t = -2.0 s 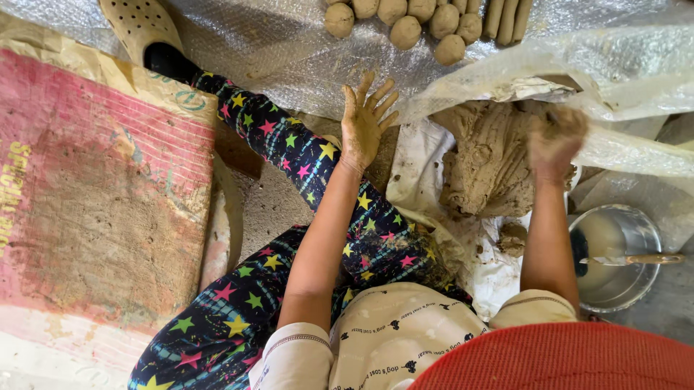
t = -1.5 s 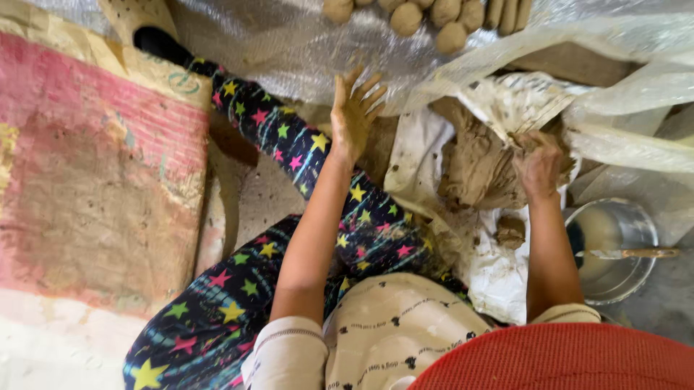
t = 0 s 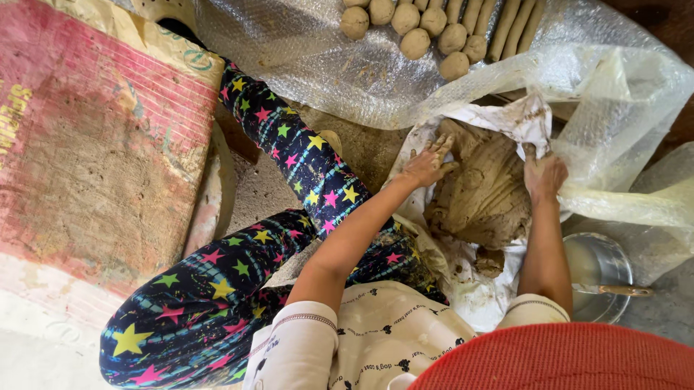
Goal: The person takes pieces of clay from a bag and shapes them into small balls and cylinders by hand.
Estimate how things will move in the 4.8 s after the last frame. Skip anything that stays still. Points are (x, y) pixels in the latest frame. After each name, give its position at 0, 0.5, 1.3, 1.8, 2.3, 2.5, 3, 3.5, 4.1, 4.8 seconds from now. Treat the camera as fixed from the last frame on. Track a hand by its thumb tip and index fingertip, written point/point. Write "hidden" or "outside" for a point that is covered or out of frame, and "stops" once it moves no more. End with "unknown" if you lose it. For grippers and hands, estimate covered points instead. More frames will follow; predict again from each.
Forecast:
translucent plastic sheet: (613, 108) (623, 123) (581, 87) stops
clay ball: hidden hidden hidden (471, 166) (381, 127) (377, 131) (378, 135) (372, 132) (379, 133) (380, 112)
left hand: (457, 166)/(453, 136) (428, 139)/(426, 115) (402, 121)/(400, 109) (402, 121)/(399, 110) (369, 106)/(403, 105) (362, 103)/(391, 107) (380, 102)/(401, 107) (373, 98)/(395, 108) (377, 106)/(388, 111) (399, 112)/(391, 101)
right hand: (528, 145)/(541, 157) (568, 148)/(571, 144) (455, 166)/(480, 149) (455, 173)/(472, 170) (377, 154)/(382, 131) (378, 137)/(377, 118) (364, 153)/(367, 129) (363, 153)/(370, 130) (409, 192)/(415, 180) (462, 142)/(461, 143)

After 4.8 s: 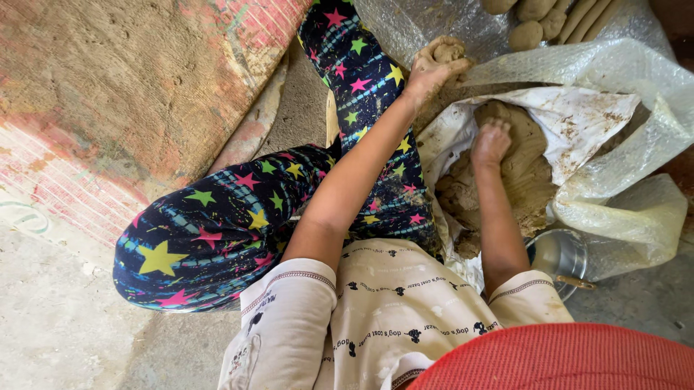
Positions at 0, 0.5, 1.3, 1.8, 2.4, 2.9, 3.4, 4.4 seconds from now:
translucent plastic sheet: (651, 103) (651, 103) (609, 136) (608, 138) (610, 145) (610, 145) (600, 141) (591, 142)
clay ball: (446, 54) (459, 68) (449, 72) (456, 73) (445, 66) stops
left hand: (469, 62)/(461, 47) (468, 62)/(476, 49) (463, 59)/(467, 57) (465, 59)/(468, 57) (467, 61)/(461, 62) stops
right hand: (493, 119)/(492, 120) (517, 119)/(550, 102) (537, 107)/(553, 120) (569, 98)/(575, 108) (551, 61)/(566, 54) (543, 53)/(562, 52) (530, 67)/(547, 84) (544, 65)/(563, 74)

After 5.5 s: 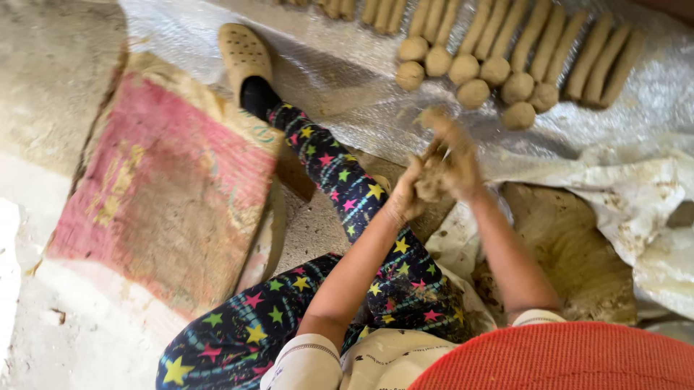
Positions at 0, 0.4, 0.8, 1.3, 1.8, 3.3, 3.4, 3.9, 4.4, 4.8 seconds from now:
clay ball: (432, 182) (435, 167) (447, 149) (433, 174) (455, 177) (455, 158) (460, 160) (448, 154) (460, 165) (449, 170)
left hand: (403, 156)/(440, 149) (395, 140)/(428, 127) (424, 130)/(442, 129) (426, 146)/(450, 134) (410, 139)/(455, 129) (434, 139)/(449, 138) (445, 145)/(455, 136) (418, 133)/(443, 125) (433, 145)/(442, 127) (409, 136)/(457, 129)
right hand: (426, 162)/(443, 122) (421, 161)/(421, 170) (442, 143)/(449, 112) (404, 165)/(414, 116) (419, 152)/(429, 117) (522, 106)/(546, 100) (503, 119)/(520, 107) (435, 160)/(458, 125) (433, 132)/(445, 95) (437, 143)/(430, 109)

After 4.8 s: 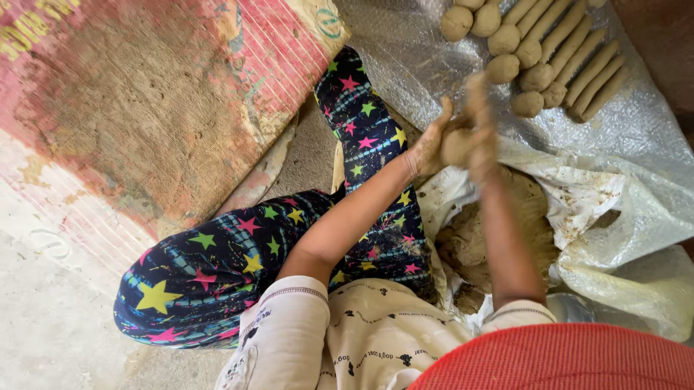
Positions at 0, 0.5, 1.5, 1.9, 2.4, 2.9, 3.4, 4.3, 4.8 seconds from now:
clay ball: (459, 147) (457, 138) (476, 138) (553, 130) (593, 110) (571, 119) stops
clay ball: hidden hidden hidden hidden hidden hidden hidden (494, 162) (485, 128)
left hand: (448, 98)/(483, 108) (460, 98)/(482, 113) (440, 91)/(484, 92) (446, 86)/(478, 83) (450, 86)/(476, 81) (437, 86)/(458, 80) (429, 85)/(445, 81) (445, 75)/(471, 74) (520, 71)/(537, 84)
right hand: (505, 125)/(489, 79) (483, 147)/(488, 109) (480, 155)/(480, 103) (573, 123)/(545, 111) (583, 100)/(595, 103) (522, 165)/(519, 170) (480, 159)/(496, 148) (483, 171)/(499, 165) (491, 139)/(524, 123)

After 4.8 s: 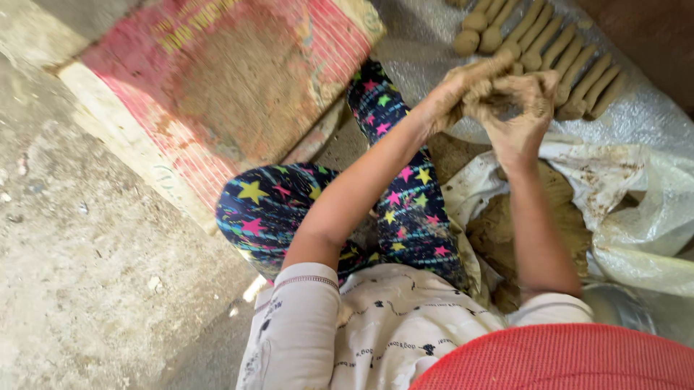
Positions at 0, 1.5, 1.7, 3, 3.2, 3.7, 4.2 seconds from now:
clay ball: (477, 97) (458, 157) (465, 162) (481, 134) (494, 133) (508, 132) (485, 126)
left hand: (496, 51)/(514, 69) (475, 137)/(479, 140) (478, 143)/(479, 148) (505, 101)/(512, 117) (510, 98)/(516, 120) (486, 101)/(506, 121) (489, 92)/(508, 116)
right hand: (480, 97)/(504, 82) (496, 199)/(508, 197) (485, 208)/(493, 206) (476, 124)/(479, 115) (489, 112)/(492, 103) (483, 117)/(481, 108) (516, 123)/(514, 114)

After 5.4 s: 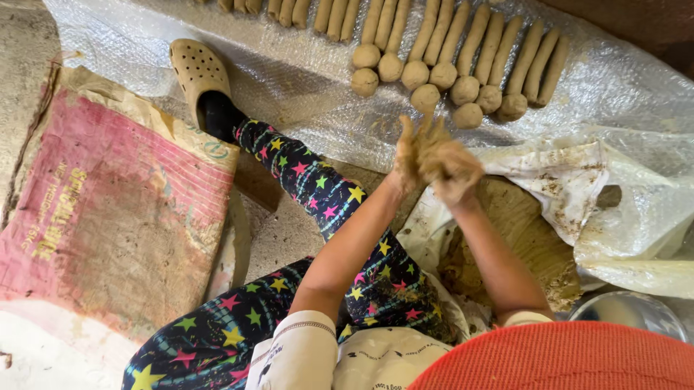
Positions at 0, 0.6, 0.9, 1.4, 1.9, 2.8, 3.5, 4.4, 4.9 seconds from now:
clay ball: (430, 160) (427, 150) (469, 128) (537, 113) (546, 107) (532, 106) stops
small lump of clay: hidden hidden hidden hidden hidden hidden (497, 191) (449, 172) (436, 160)
left hand: (397, 119)/(432, 111) (422, 130)/(429, 132) (392, 118)/(422, 106) (396, 121)/(416, 108) (400, 122)/(419, 111) (401, 122)/(422, 110) (404, 122)/(425, 114) (457, 152)/(466, 158) (439, 136)/(444, 140)
right hand: (427, 166)/(420, 165) (437, 113)/(460, 84) (458, 135)/(471, 113) (545, 109)/(564, 103) (512, 124)/(531, 85) (482, 214)/(505, 173) (488, 209)/(500, 202) (475, 176)/(496, 171) (492, 195)/(493, 189)

